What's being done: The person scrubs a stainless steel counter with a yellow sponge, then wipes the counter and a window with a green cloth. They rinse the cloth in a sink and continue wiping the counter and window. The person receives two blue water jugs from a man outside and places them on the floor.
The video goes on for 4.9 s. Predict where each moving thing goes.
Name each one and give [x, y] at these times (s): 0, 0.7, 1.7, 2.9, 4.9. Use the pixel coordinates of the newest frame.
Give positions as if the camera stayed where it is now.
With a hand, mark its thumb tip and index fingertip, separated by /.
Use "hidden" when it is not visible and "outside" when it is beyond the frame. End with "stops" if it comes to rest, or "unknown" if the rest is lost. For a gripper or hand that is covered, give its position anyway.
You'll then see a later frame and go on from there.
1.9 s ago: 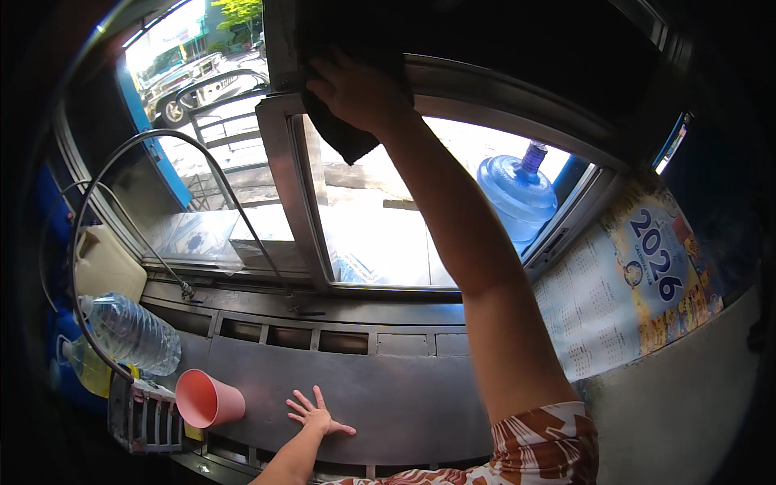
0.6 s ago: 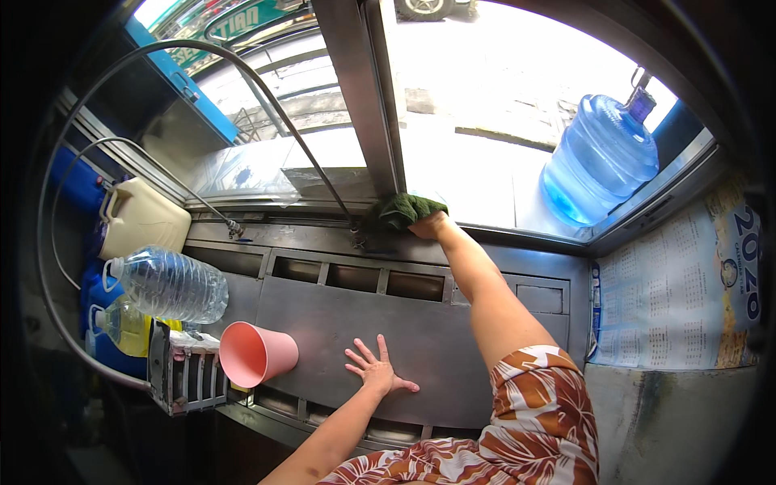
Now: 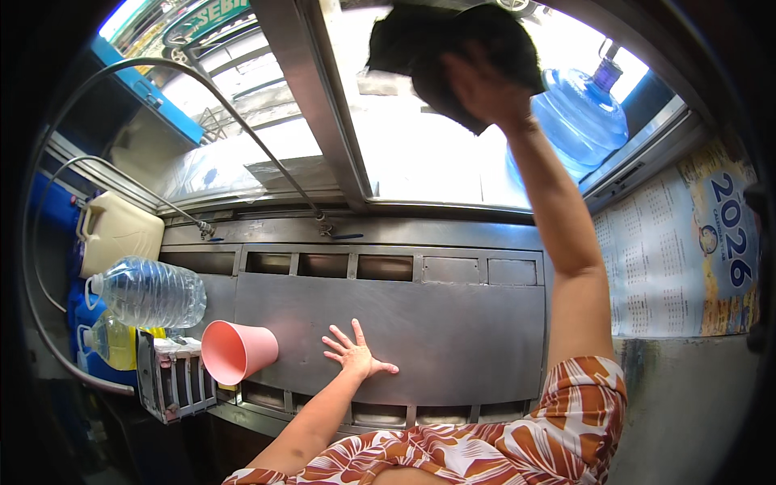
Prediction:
green cloth: [446, 58] [542, 196] [469, 55] [406, 268] [529, 355]
left hand: [397, 370]/[350, 321] [397, 372]/[349, 322] [396, 372]/[349, 322] [395, 369]/[350, 318] [395, 298]/[369, 282]
right hand: [452, 75]/[443, 57] [558, 182]/[559, 192] [400, 37]/[427, 7] [389, 297]/[383, 273] [616, 160]/[625, 167]

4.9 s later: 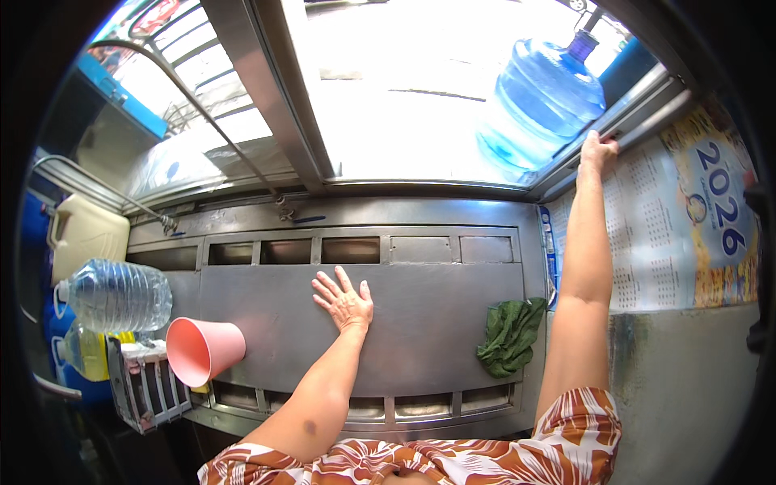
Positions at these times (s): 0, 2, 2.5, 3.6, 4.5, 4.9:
green cloth: [510, 336] [411, 140] hidden [451, 164] [450, 111] [446, 206]
metal-framed sliding window pane: [455, 87] [245, 113] stops
left hand: [363, 283]/[335, 267] [366, 296]/[338, 278] [366, 298]/[337, 277] [363, 297]/[334, 277] [362, 303]/[334, 282] [360, 293]/[333, 273]
right hand: [593, 131]/[602, 139] [406, 162]/[404, 145] [340, 142]/[336, 131] [449, 189]/[448, 178] [442, 133]/[446, 125] [416, 220]/[418, 216]

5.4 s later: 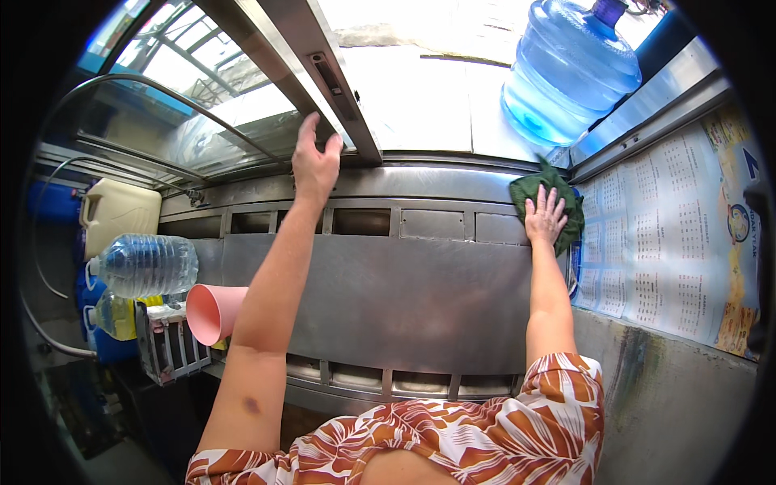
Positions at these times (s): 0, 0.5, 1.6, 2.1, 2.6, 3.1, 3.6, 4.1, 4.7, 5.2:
green cloth: [547, 204] [517, 266] [492, 281] [476, 338] [505, 366] [598, 322] hidden hidden hidden hidden
metal-framed sliding window pane: [218, 85] [237, 81] [466, 64] stops
left hand: [338, 141]/[320, 122] [368, 75]/[342, 69] [501, 116]/[480, 93] [299, 81]/[261, 76] [309, 92]/[273, 68] [386, 304]/[376, 269] [391, 354]/[396, 335] [403, 375]/[410, 359] [383, 382]/[395, 373] [384, 384]/[395, 374]
right hand: [521, 201]/[535, 185] [496, 267]/[516, 249] [475, 297]/[483, 278] [497, 332]/[495, 319] [529, 362]/[531, 347] [586, 346]/[589, 325] unknown

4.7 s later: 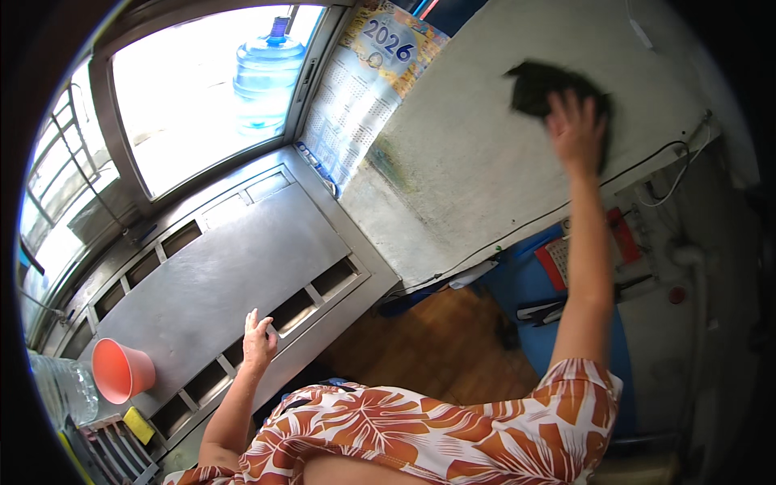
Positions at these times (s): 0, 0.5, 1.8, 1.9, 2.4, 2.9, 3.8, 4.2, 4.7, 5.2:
green cloth: [560, 103] [582, 116] outside outside [405, 133] [372, 228] [316, 368] [325, 360] [393, 337] [406, 332]
left hand: [269, 336]/[270, 320] [272, 339]/[272, 324] [262, 330]/[256, 315] [261, 332]/[254, 318] [277, 326]/[273, 312] [272, 364]/[264, 351] [317, 316]/[318, 309] [411, 275]/[395, 280] [624, 158]/[634, 156] [621, 21]/[627, 13]
right hand: [547, 121]/[550, 99] [547, 128]/[561, 104] outside outside [399, 150]/[391, 127] [382, 232]/[381, 235] [320, 353]/[307, 349] [331, 354]/[323, 348] [399, 326]/[391, 321] [410, 321]/[403, 316]

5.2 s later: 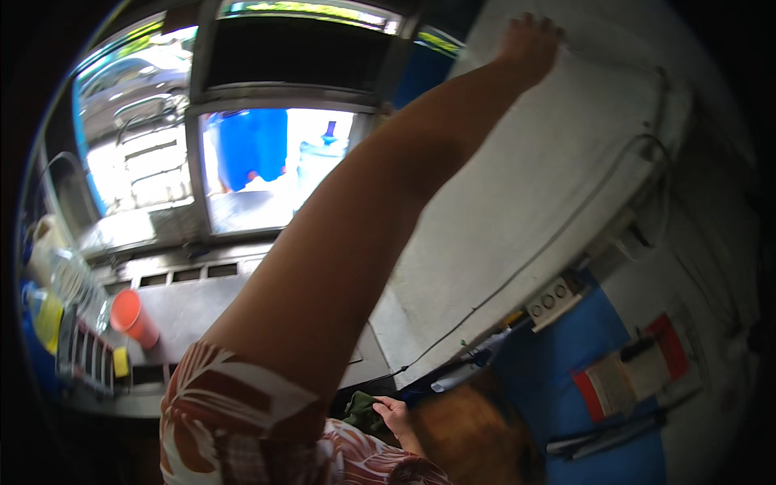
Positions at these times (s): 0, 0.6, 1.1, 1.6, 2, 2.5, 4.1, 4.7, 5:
green cloth: [366, 415] hidden hidden [326, 414] [299, 342] [258, 312] [171, 304] stops
metal-framed sliding window pane: [273, 167] [273, 167] [273, 167] [273, 167] [273, 167] [273, 167] [214, 174] [156, 183] [156, 183]
left hand: [548, 46]/[552, 33] [554, 47]/[551, 44] [551, 46]/[550, 42] [474, 96]/[491, 39] [239, 354]/[228, 363] [150, 349]/[145, 347] [172, 343]/[167, 347] [224, 334]/[225, 327] [217, 343]/[214, 341]
right hand: [374, 405]/[369, 399] [380, 405]/[375, 399] [376, 409]/[371, 404] [330, 406]/[324, 398] [307, 341]/[301, 327] [241, 315]/[258, 309] [290, 160]/[313, 149] [235, 179]/[241, 157] [264, 150]/[280, 131]

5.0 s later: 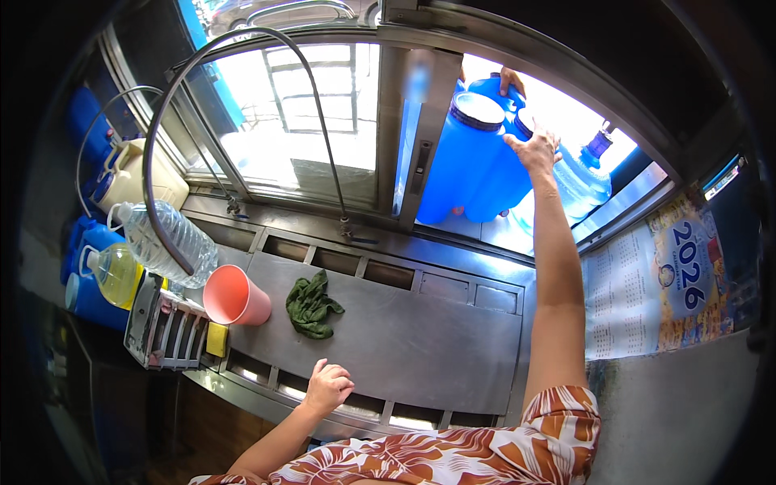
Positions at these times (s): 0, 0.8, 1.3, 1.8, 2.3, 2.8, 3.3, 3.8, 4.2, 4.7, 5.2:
blue water jug with wide cap: [458, 155] [470, 165] [465, 170] [471, 250] [410, 324] [339, 366] [304, 395] [300, 412] [312, 412] [300, 357] [305, 351]
blue water jug with wide cap: [503, 158] [530, 164] [547, 187] [561, 272] [543, 340] [498, 380] [407, 424] [411, 417] [426, 427] [395, 350] [403, 352]
left hand: [353, 389]/[351, 385] [506, 194]/[473, 122] [517, 223]/[518, 157] [500, 304]/[520, 227] [372, 430]/[431, 365] [327, 459]/[354, 413] [324, 471]/[328, 428] [325, 470]/[324, 429] [329, 418]/[301, 378] [285, 342]/[256, 321] [297, 339]/[270, 330]
right hand: [506, 139]/[536, 119] [533, 178]/[568, 142] [545, 236]/[587, 200] [577, 311]/[615, 258] [582, 334]/[602, 294] [532, 325]/[547, 262] [443, 349]/[467, 286] [450, 344]/[499, 283] [525, 339]/[531, 320] [447, 344]/[415, 346] [449, 219]/[454, 210]

